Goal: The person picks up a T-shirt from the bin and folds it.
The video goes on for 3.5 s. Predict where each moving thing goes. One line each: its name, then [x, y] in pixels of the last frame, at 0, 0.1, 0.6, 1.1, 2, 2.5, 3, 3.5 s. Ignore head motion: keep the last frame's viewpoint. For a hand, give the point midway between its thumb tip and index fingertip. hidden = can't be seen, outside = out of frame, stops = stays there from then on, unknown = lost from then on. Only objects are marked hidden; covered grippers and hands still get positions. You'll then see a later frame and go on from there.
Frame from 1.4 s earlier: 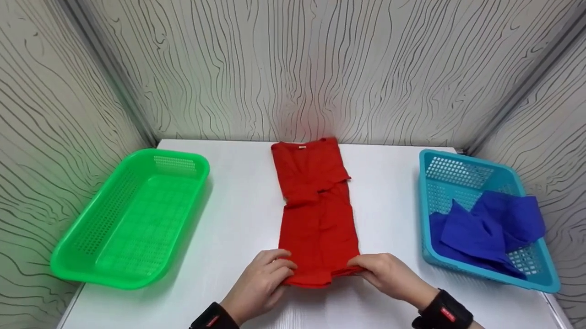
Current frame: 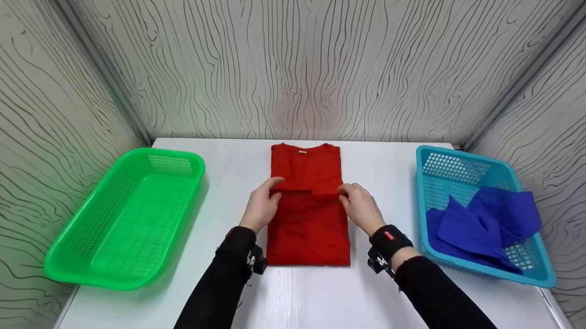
red T-shirt: [308, 206] [307, 206] [307, 206] [307, 207] [310, 238] [308, 247] stops
left hand: [289, 197] [282, 198] [278, 271] [275, 272] [276, 239] [273, 219] [275, 211] [276, 237]
right hand: [346, 205] [348, 206] [351, 267] [353, 272] [359, 243] [356, 223] [356, 216] [349, 243]

